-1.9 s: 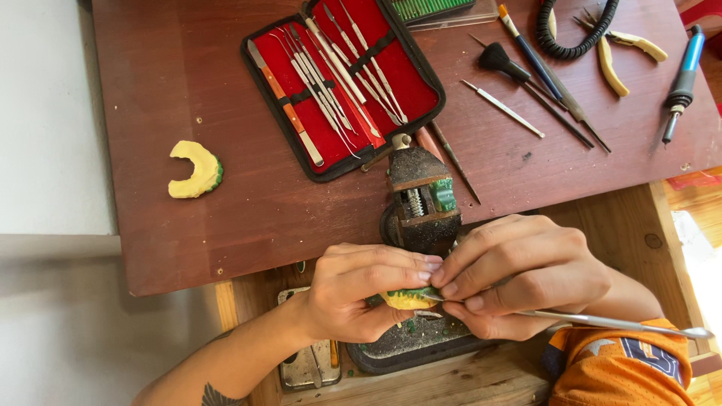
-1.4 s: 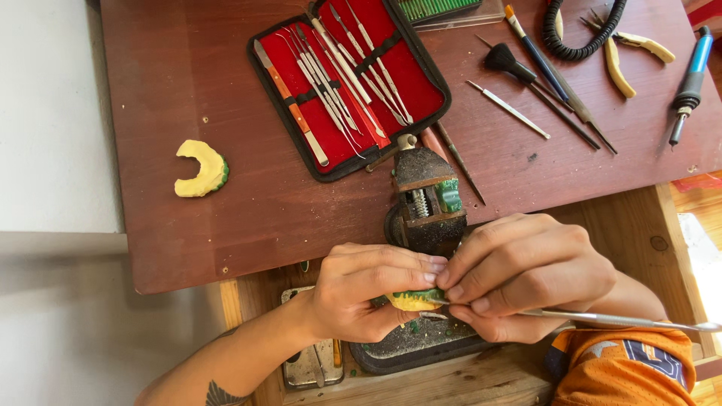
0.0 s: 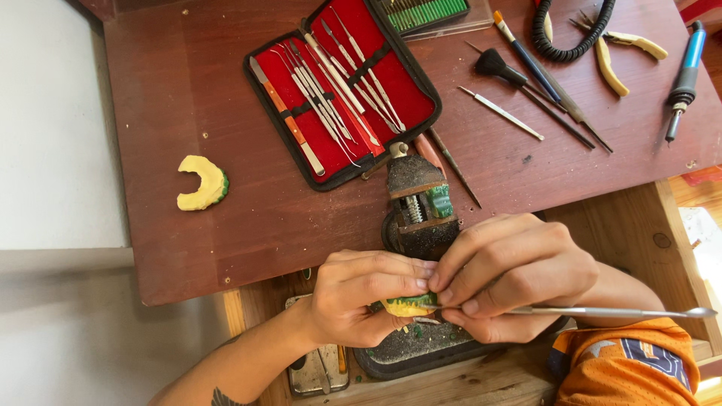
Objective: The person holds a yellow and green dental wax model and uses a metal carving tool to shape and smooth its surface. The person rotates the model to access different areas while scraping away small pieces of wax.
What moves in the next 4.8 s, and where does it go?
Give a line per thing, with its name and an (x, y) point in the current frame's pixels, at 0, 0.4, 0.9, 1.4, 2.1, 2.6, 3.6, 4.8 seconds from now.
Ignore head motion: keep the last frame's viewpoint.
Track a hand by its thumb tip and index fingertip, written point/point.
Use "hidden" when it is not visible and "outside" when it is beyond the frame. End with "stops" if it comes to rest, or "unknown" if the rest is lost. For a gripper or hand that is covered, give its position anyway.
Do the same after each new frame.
long metal carving tool: (570, 310) (566, 311) (563, 307) (564, 302) (568, 294) (573, 302) (581, 305) (569, 296)

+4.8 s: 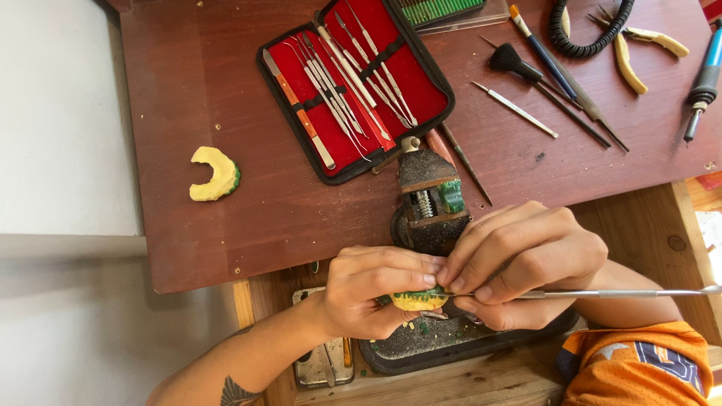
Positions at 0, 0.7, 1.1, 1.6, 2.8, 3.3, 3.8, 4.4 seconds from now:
long metal carving tool: (584, 293) (582, 290) (586, 293) (580, 288) (614, 332) (611, 329) (606, 324) (604, 324)
right hand: (456, 305)/(483, 300) (452, 305)/(482, 300) (453, 306)/(483, 300) (449, 301)/(477, 293) (466, 325)/(497, 322) stops

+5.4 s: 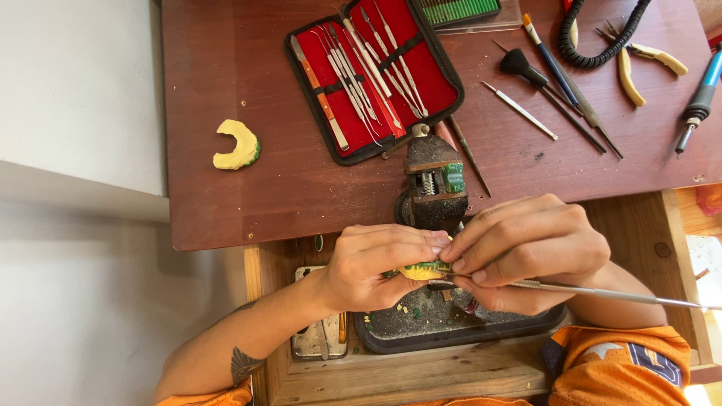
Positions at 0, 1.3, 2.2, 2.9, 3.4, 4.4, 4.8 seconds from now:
long metal carving tool: (582, 291) (543, 342) (544, 341) (538, 347) (579, 316) (574, 282) (575, 284)
right hand: (456, 283)/(483, 282) (451, 295)/(471, 297) (452, 289)/(473, 297) (450, 291)/(473, 298) (461, 275)/(488, 283) (455, 282)/(473, 278) (458, 283)/(473, 281)

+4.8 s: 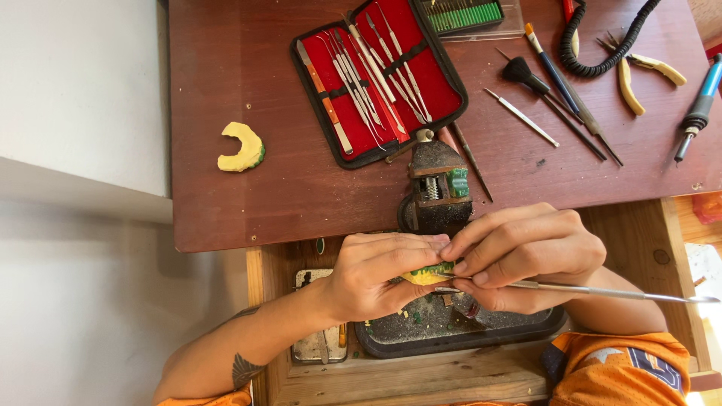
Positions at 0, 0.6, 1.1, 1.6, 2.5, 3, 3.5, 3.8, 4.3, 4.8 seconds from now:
yellow and green dental wax model: (428, 272) (429, 272) (429, 274) (429, 274) (436, 276) (439, 278) (440, 281) (432, 271) (426, 278) (412, 288)
long metal carving tool: (580, 289) (576, 286) (579, 290) (578, 290) (588, 296) (593, 288) (594, 292) (596, 289) (582, 336) (566, 349)
left hand: (434, 288)/(441, 257) (437, 286)/(441, 257) (431, 287)/(439, 261) (433, 287)/(440, 258) (438, 287)/(448, 260) (440, 277)/(452, 261) (440, 278)/(452, 264) (440, 286)/(453, 257) (425, 308)/(423, 255) (414, 324)/(409, 224)
right hand: (463, 287)/(478, 285) (462, 286)/(479, 281) (460, 288)/(479, 285) (462, 286)/(481, 280) (464, 293)/(489, 291) (472, 293)/(493, 290) (471, 292)/(494, 291) (483, 286)/(507, 285) (473, 342)/(503, 342) (461, 367)/(486, 368)

